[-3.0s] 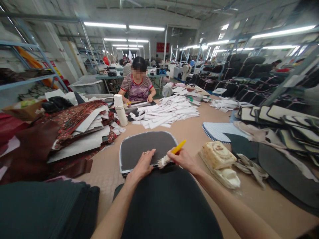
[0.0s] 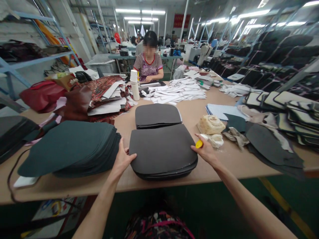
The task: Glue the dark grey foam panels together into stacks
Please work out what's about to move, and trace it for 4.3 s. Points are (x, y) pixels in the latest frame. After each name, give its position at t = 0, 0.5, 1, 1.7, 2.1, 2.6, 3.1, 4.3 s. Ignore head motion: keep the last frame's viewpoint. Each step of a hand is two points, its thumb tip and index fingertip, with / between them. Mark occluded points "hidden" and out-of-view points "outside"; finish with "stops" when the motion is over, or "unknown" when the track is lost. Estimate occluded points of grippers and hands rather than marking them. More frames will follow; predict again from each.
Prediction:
yellow-handled glue brush: (200, 142) (199, 142) (198, 143) (200, 143) (200, 143) (200, 144) (195, 149) (195, 149)
left hand: (137, 153)/(123, 138) (137, 153)/(125, 138) (138, 153)/(126, 137) (139, 150)/(126, 136) (139, 150)/(126, 136) (139, 150)/(126, 136) (137, 155)/(126, 138) (135, 158)/(129, 142)
right hand: (192, 145)/(194, 134) (192, 147)/(193, 135) (193, 149)/(192, 135) (194, 149)/(194, 135) (194, 149)/(194, 135) (195, 150)/(193, 137) (191, 152)/(188, 146) (186, 154)/(188, 149)

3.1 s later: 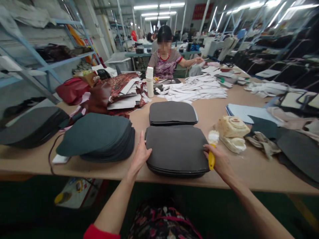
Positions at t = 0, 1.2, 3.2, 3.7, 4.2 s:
dark grey foam panel: (177, 148) (175, 150) (186, 130) (187, 129) (181, 133)
left hand: (151, 148)/(142, 131) (149, 151)/(144, 136) (194, 123)/(192, 126) (194, 124)/(193, 126) (185, 126)/(191, 116)

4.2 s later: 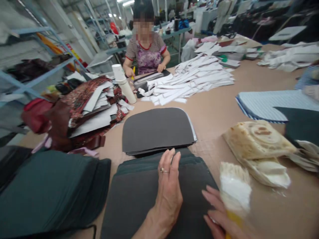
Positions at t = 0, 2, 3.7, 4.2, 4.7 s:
dark grey foam panel: (159, 209) (131, 215) (137, 216) (156, 216) (153, 219)
left hand: (171, 173)/(178, 155) (101, 206)/(102, 194) (103, 206)/(111, 196) (106, 207)/(114, 195) (101, 205)/(112, 198)

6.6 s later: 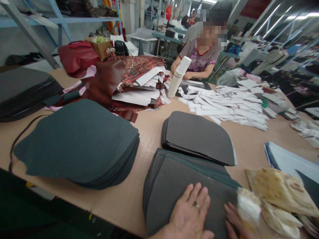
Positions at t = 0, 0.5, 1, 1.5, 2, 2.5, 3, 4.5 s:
yellow-handled glue brush: (251, 217) (246, 222) outside outside (268, 221) (294, 216) (294, 224) (312, 221)
left hand: (217, 236)/(208, 198) (159, 164)/(152, 149) (194, 204)/(198, 185) (192, 198)/(199, 182) (192, 198)/(208, 187) unknown

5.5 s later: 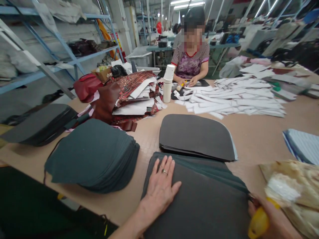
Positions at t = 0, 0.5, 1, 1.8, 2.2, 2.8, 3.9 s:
yellow-handled glue brush: (270, 206) (270, 207) (269, 208) (268, 198) (269, 203) (224, 200) outside
dark grey foam panel: (195, 209) (195, 209) (195, 209) (195, 209) (195, 209) (197, 212) (196, 196)
left hand: (179, 182)/(175, 161) (191, 210)/(187, 179) (180, 195)/(168, 170) (147, 189)/(160, 170) (187, 194)/(192, 178) (203, 199)/(199, 177) (175, 186)/(175, 170)

